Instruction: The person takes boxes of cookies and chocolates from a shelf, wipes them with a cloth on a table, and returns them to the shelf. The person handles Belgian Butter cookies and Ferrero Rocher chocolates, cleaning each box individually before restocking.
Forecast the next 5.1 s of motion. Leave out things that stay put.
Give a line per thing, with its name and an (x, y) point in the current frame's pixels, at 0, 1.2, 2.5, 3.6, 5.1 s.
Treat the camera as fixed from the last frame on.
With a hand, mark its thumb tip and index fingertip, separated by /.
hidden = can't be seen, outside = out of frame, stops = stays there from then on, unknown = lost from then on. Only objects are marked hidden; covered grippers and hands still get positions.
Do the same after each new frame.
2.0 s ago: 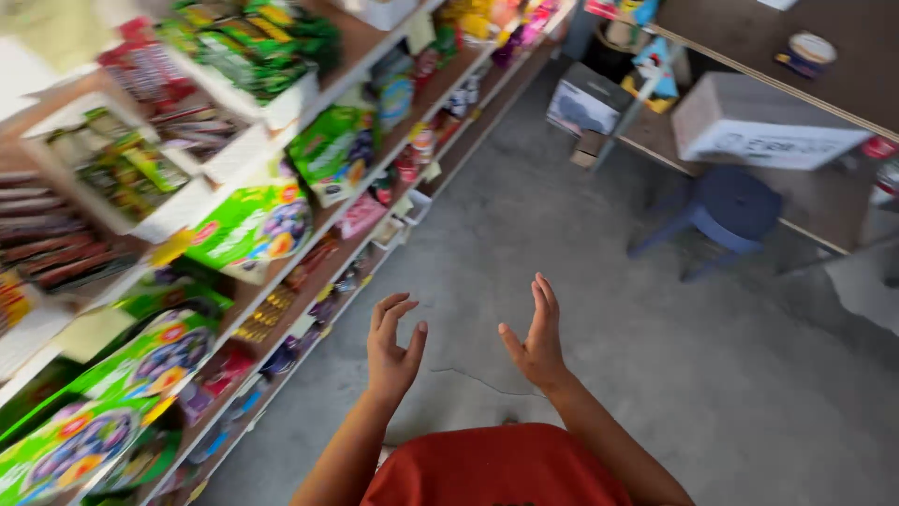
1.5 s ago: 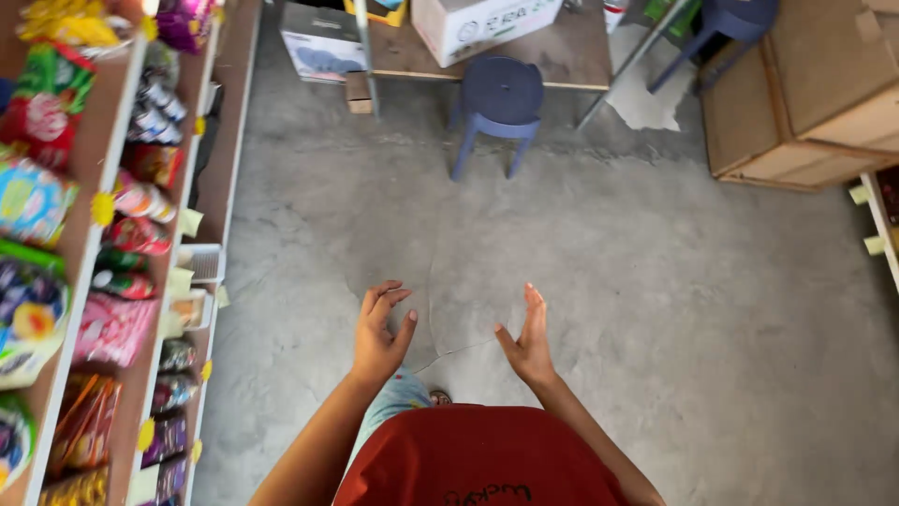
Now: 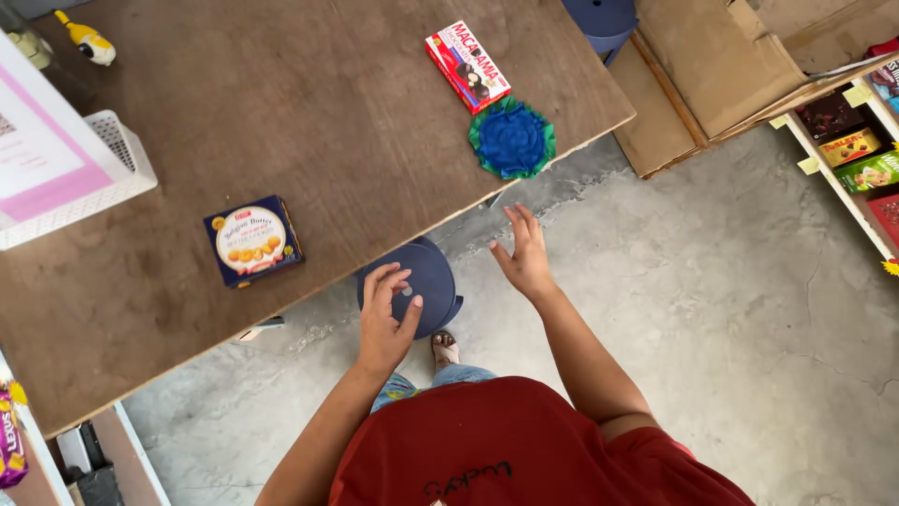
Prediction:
blue Belgian Butter cookie box: (253, 240) (253, 240) (280, 294) (279, 262) (261, 220)
round blue cloth with green trim: (511, 139) (480, 172) (257, 238) (310, 225) (264, 169)
left hand: (417, 299)/(408, 273) (372, 217)/(364, 192) (260, 277)/(254, 262) (261, 268)/(242, 245) (272, 230)/(255, 197)
right hand: (492, 249)/(506, 213) (467, 198)/(482, 180) (263, 295)/(240, 252) (304, 265)/(297, 218) (267, 210)/(263, 171)

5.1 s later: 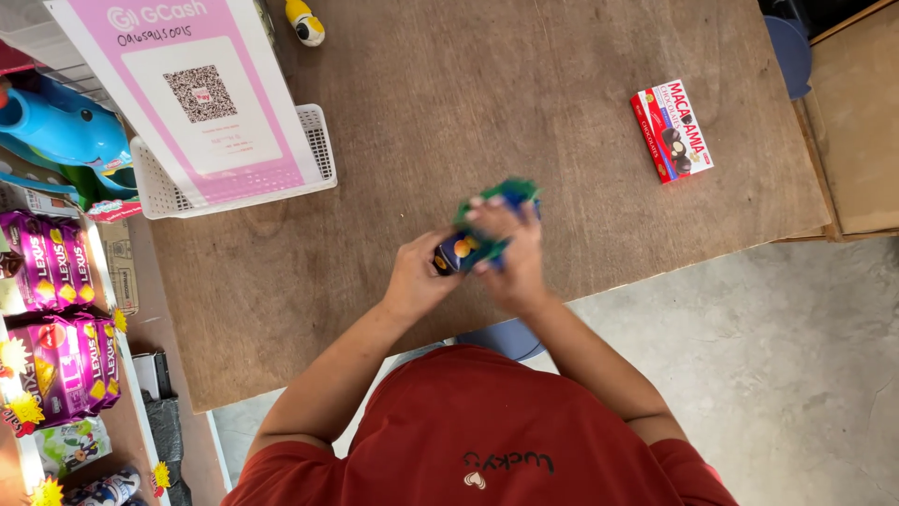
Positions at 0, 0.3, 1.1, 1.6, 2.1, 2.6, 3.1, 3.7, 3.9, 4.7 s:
blue Belgian Butter cookie box: (458, 253) (455, 258) (468, 232) (467, 271) (476, 238) (481, 241) (469, 241) (412, 187) (430, 207) (385, 415)
round blue cloth with green trim: (500, 218) (495, 231) (514, 255) (498, 260) (535, 248) (532, 223) (491, 239) (516, 219) (495, 229) (495, 229)
left hand: (464, 265)/(457, 229) (455, 277)/(450, 242) (458, 254)/(446, 227) (464, 283)/(460, 253) (457, 269)/(449, 233) (478, 258)/(473, 217) (465, 255)/(464, 215) (361, 188)/(376, 176) (366, 213)/(389, 201) (388, 456)/(381, 441)
right hand: (485, 256)/(487, 213) (455, 277)/(457, 227) (527, 236)/(521, 231) (469, 295)/(465, 236) (529, 238)/(523, 222) (527, 237)/(543, 189) (469, 250)/(470, 197) (490, 223)/(503, 181) (490, 243)/(503, 201) (429, 395)/(403, 373)

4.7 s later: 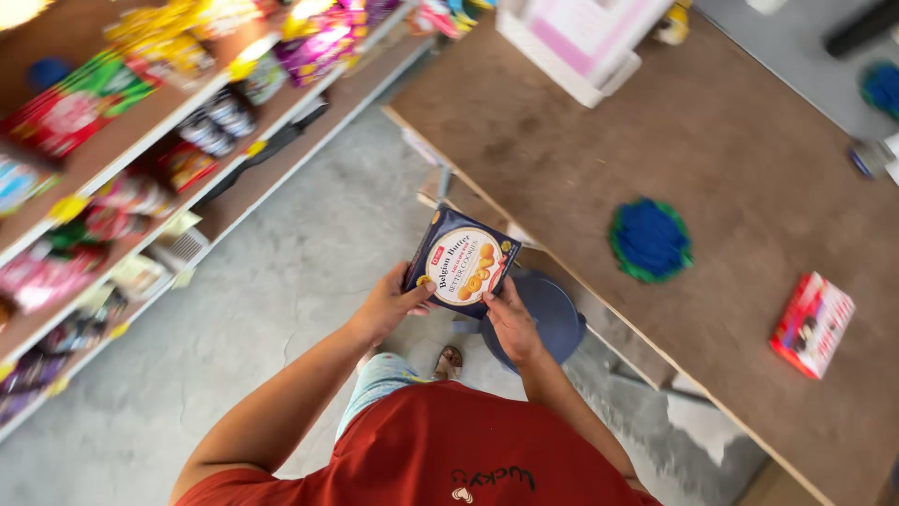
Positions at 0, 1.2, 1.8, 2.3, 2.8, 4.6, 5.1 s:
blue Belgian Butter cookie box: (462, 263) outside outside hidden hidden hidden hidden
left hand: (432, 285)/(429, 278) outside outside outside unknown
right hand: (488, 293)/(486, 266) outside outside outside unknown

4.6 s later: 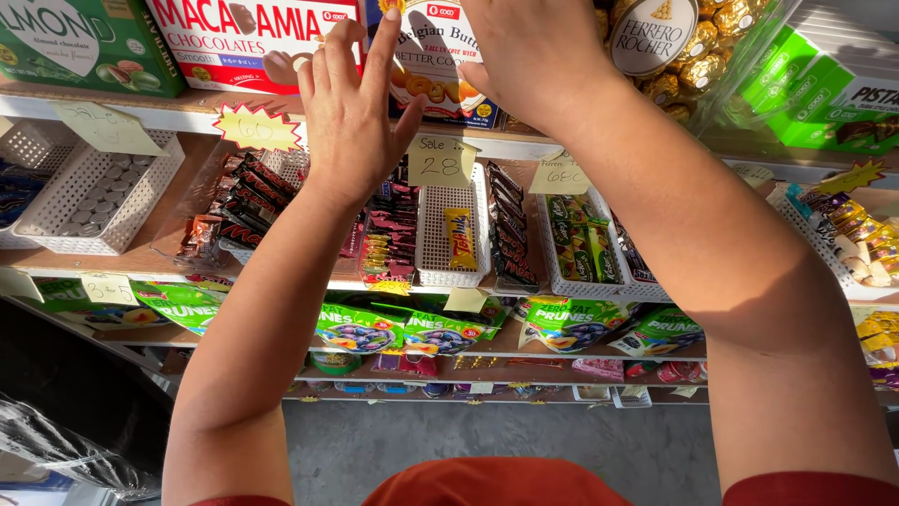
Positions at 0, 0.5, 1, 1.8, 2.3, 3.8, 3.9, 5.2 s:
blue Belgian Butter cookie box: (438, 59) (307, 78) (307, 78) (307, 78) (307, 78) hidden hidden hidden
clear Ferrero Rocher chocolate box: (663, 39) (663, 39) (493, 47) (488, 57) (517, 25) outside outside hidden
left hand: (415, 104)/(386, 20) (435, 103)/(416, 19) (454, 49)/outside (447, 52)/outside (451, 32)/outside outside outside unknown

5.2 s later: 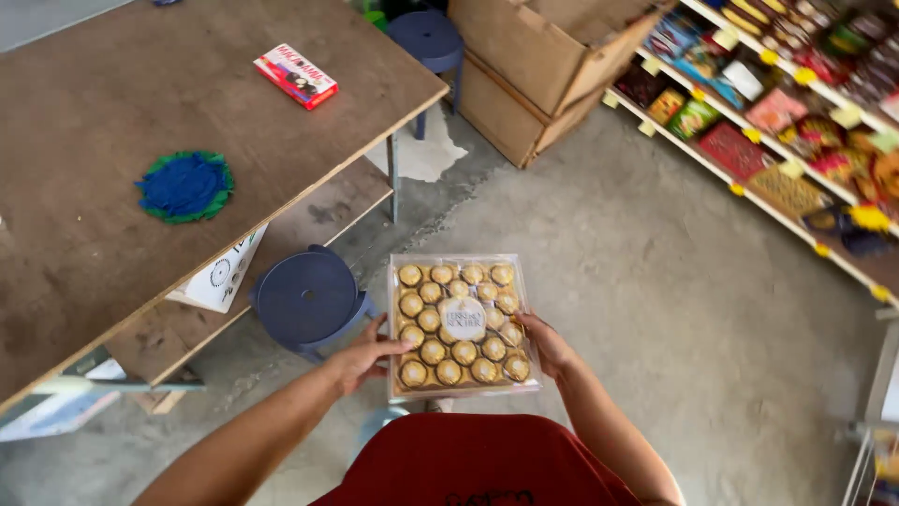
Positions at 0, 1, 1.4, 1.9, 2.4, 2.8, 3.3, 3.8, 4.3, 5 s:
clear Ferrero Rocher chocolate box: (461, 323) (317, 154) (305, 158) (257, 41) (257, 41) (257, 41) (277, 90) (322, 67) (393, 58) (364, 81)
left hand: (409, 344)/(383, 314) (294, 183)/(301, 191) (274, 186)/(283, 203) (100, 58)/(53, 58) (207, 73)/(178, 52) (255, 204)/(243, 210) (282, 183)/(260, 183) (313, 132)/(284, 123) (370, 115)/(352, 121) (357, 120)/(332, 125)
right hand: (518, 311)/(503, 304) (346, 134)/(343, 130) (330, 134)/(326, 127) (271, 160)/(243, 156) (352, 135)/(351, 121) (328, 102)/(320, 95) (347, 138)/(342, 136) (396, 113)/(391, 115) (447, 70)/(438, 72) (406, 85)/(400, 83)

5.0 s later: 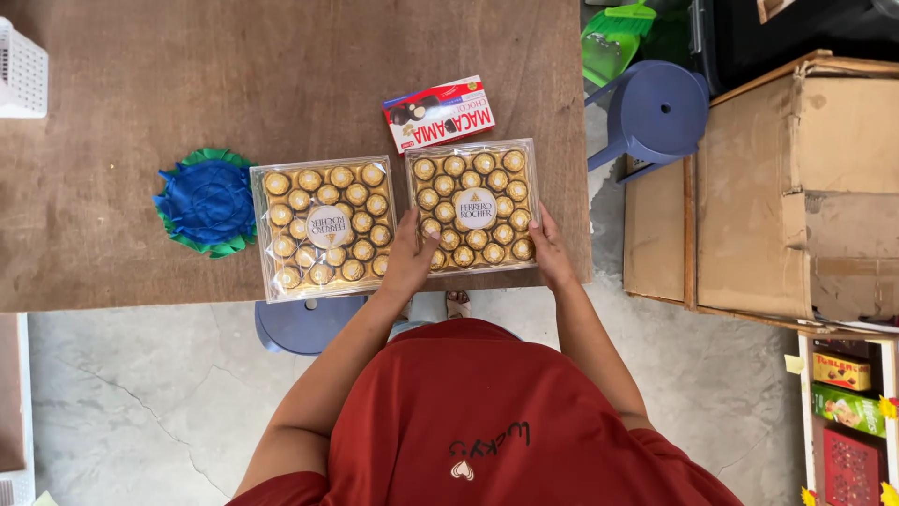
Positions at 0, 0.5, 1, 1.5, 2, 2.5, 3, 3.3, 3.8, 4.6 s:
round blue cloth with green trim: (208, 202) (208, 202) (189, 205) (159, 196) (437, 228) (445, 239) (427, 237) (454, 209) (432, 215) (422, 201)
clear Ferrero Rocher chocolate box: (475, 208) (464, 206) (445, 235) stops
clear Ferrero Rocher chocolate box: (327, 228) (327, 228) (327, 228) (312, 239) (295, 255) stops
left hand: (436, 235)/(413, 208) (410, 233)/(392, 203) (228, 243)/(199, 221) (198, 218)/(184, 216) (424, 286)/(426, 264) (397, 230)/(383, 192) (381, 224)/(379, 189) stops
right hand: (534, 220)/(536, 201) (515, 217)/(543, 184) (391, 241)/(403, 199) (343, 247)/(353, 209) (467, 236)/(450, 228) (416, 282)/(414, 237) (409, 258)/(410, 218) (421, 227)/(441, 191) (405, 237)/(418, 193) (396, 225)/(402, 183)

